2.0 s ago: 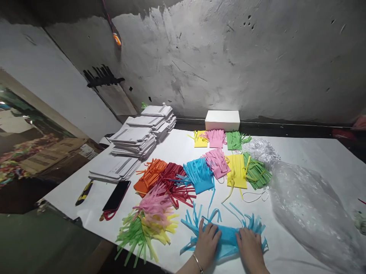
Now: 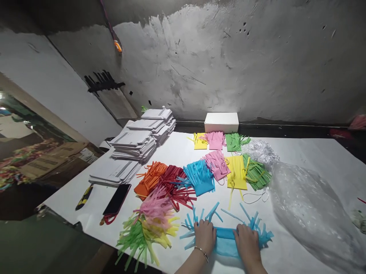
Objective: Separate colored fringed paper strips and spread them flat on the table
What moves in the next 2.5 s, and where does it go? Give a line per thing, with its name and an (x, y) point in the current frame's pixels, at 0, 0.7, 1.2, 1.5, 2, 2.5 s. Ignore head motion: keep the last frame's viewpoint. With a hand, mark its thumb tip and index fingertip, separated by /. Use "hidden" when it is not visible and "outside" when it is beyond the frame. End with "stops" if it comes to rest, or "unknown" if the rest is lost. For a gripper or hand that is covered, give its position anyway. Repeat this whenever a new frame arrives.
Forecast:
left hand: (213, 227)/(214, 230) (220, 234)/(220, 237) (213, 234)/(215, 236) (212, 231)/(213, 232) (218, 235)/(218, 235) (217, 237)/(218, 239)
right hand: (237, 229)/(236, 231) (227, 237)/(224, 238) (238, 236)/(234, 237) (237, 231)/(236, 233) (223, 235)/(222, 237) (234, 237)/(229, 238)

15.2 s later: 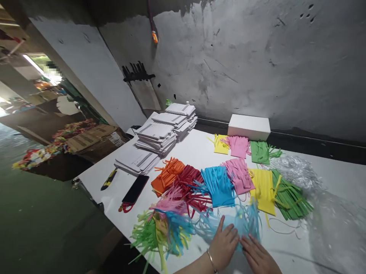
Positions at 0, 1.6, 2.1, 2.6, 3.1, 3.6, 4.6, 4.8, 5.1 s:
blue fringed paper sheet: (230, 227) (245, 273) (242, 268) (240, 265) (238, 266) (239, 270) (237, 266) (239, 268) (240, 268)
left hand: (237, 242)/(240, 239) outside outside (228, 256)/(226, 260) (225, 255)/(225, 255) outside (230, 263)/(231, 261) (237, 272)/(236, 271) (233, 271)/outside

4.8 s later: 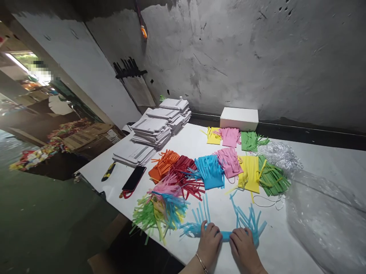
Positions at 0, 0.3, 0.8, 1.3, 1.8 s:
left hand: (223, 238)/(223, 237) (220, 237)/(220, 240) (216, 231)/(217, 231) (219, 237)/(221, 237) (217, 234)/(220, 236)
right hand: (232, 237)/(228, 239) (237, 236)/(233, 236) (237, 231)/(234, 230) (227, 234)/(224, 238) (232, 233)/(227, 235)

